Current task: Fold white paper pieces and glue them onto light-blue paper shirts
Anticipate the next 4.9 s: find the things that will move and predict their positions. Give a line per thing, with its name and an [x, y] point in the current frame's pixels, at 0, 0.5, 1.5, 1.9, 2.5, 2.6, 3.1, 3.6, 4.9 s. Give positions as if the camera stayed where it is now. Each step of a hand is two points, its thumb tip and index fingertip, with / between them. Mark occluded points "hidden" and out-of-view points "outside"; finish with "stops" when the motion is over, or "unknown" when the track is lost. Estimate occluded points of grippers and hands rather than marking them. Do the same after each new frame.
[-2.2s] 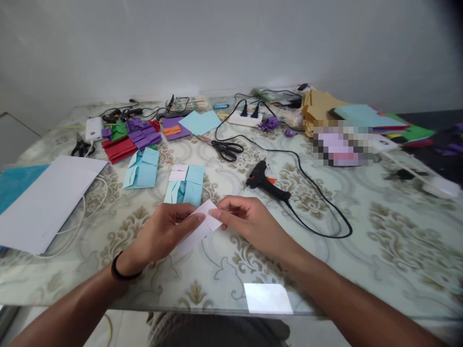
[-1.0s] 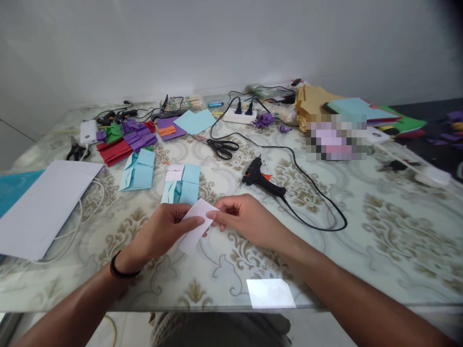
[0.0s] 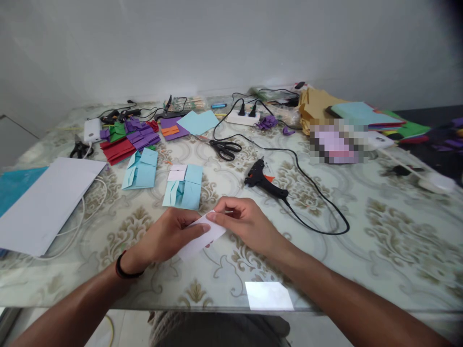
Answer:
small white folded paper: [201, 237] [203, 238] [201, 234] [200, 231] [199, 228] [198, 226] [203, 242] [203, 245] [200, 231]
left hand: [209, 224]/[193, 241] [210, 226]/[197, 242] [208, 216]/[205, 240] [204, 213]/[202, 235] [206, 216]/[200, 232] [204, 213]/[199, 229] [212, 231]/[207, 243] [201, 217]/[180, 234] [198, 205]/[192, 196]
right hand: [204, 215]/[216, 224] [208, 212]/[217, 223] [206, 211]/[225, 225] [208, 210]/[220, 219] [207, 211]/[220, 218] [208, 211]/[216, 216] [207, 217]/[212, 220] [214, 222]/[220, 224] [208, 240]/[188, 244]

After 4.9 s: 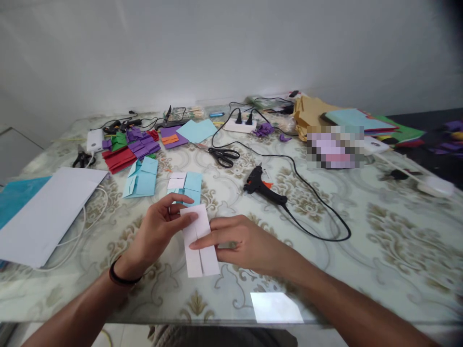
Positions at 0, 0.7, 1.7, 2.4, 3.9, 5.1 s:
small white folded paper: [200, 240] [204, 227] [202, 230] [205, 236] [199, 225] [203, 229]
left hand: [198, 213]/[191, 204] [202, 227]/[200, 208] [203, 220]/[202, 227] [202, 224]/[200, 233] unknown
right hand: [208, 249]/[188, 253] [202, 237]/[212, 241] [203, 225]/[212, 226] [206, 220]/[221, 233] [204, 224]/[217, 234] [209, 222]/[214, 228]

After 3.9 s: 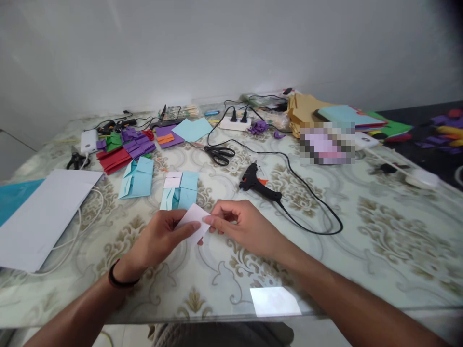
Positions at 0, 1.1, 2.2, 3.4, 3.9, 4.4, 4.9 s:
small white folded paper: [195, 224] [198, 227] [200, 234] [195, 230] [203, 240] [203, 232] [204, 241]
right hand: [200, 223]/[213, 232] [204, 220]/[210, 226] [201, 220]/[205, 224] [206, 219]/[208, 220] [210, 233]/[210, 233] [206, 222]/[208, 224] [209, 237]/[211, 238]

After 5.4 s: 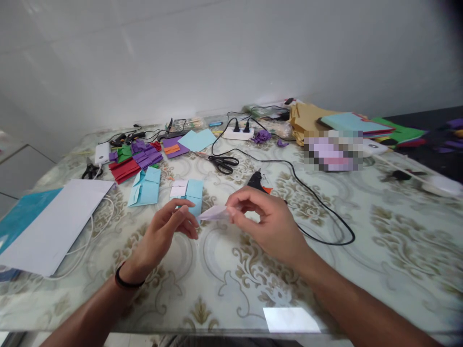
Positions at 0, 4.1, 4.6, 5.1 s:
small white folded paper: [216, 214] [209, 214] [212, 214] [225, 226]
left hand: [189, 206]/[196, 210] [203, 223]/[206, 214] [204, 225]/[208, 215] [215, 240]/[218, 221]

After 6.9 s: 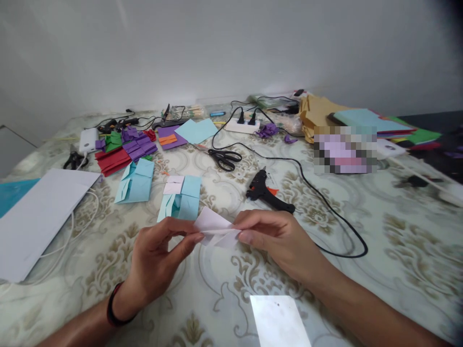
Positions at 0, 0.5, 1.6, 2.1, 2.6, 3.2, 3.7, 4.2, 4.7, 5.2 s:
small white folded paper: [216, 228] [215, 224] [206, 252] [212, 252] [215, 257] [212, 255] [212, 241] [218, 246] [222, 247] [223, 241]
left hand: [199, 236]/[197, 235] [196, 234]/[194, 234] [208, 256]/[208, 255] [215, 265]/[219, 263] [210, 265]/[221, 259] [212, 255]/[220, 257] [206, 245]/[204, 230] [209, 242]/[209, 222] [212, 247]/[214, 227] [218, 245]/[218, 260]
right hand: [234, 235]/[233, 234] [233, 232]/[237, 234] [229, 251]/[227, 248] [230, 250]/[231, 250] [231, 251]/[230, 253] [230, 256]/[227, 250] [222, 241]/[231, 255] [217, 243]/[226, 261] [214, 251]/[213, 250] [218, 243]/[220, 252]

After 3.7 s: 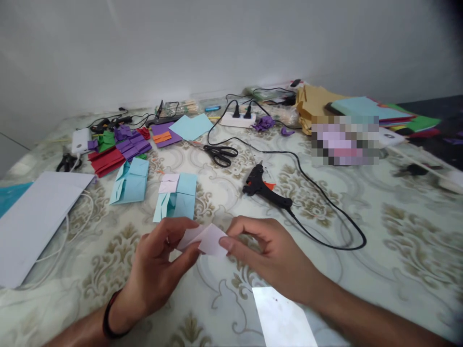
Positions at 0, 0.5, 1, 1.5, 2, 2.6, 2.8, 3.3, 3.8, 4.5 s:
small white folded paper: [205, 240] [212, 244] [216, 246] [217, 239] [220, 239] [213, 235] [211, 241] [199, 240] [208, 248] [204, 252]
left hand: [199, 245]/[197, 230] [202, 241]/[203, 220] [206, 246]/[208, 226] [213, 244]/[213, 259] [208, 241]/[215, 256] [207, 238]/[209, 250] [209, 246]/[204, 258] [189, 242]/[204, 238] [185, 248]/[206, 228] [204, 237]/[204, 256]
right hand: [215, 240]/[226, 254] [210, 242]/[221, 260] [208, 251]/[207, 249] [212, 242]/[215, 251] [213, 241]/[226, 252] [211, 239]/[220, 249] [213, 242]/[228, 257] [234, 221]/[239, 229] [219, 243]/[229, 251] [220, 246]/[215, 243]

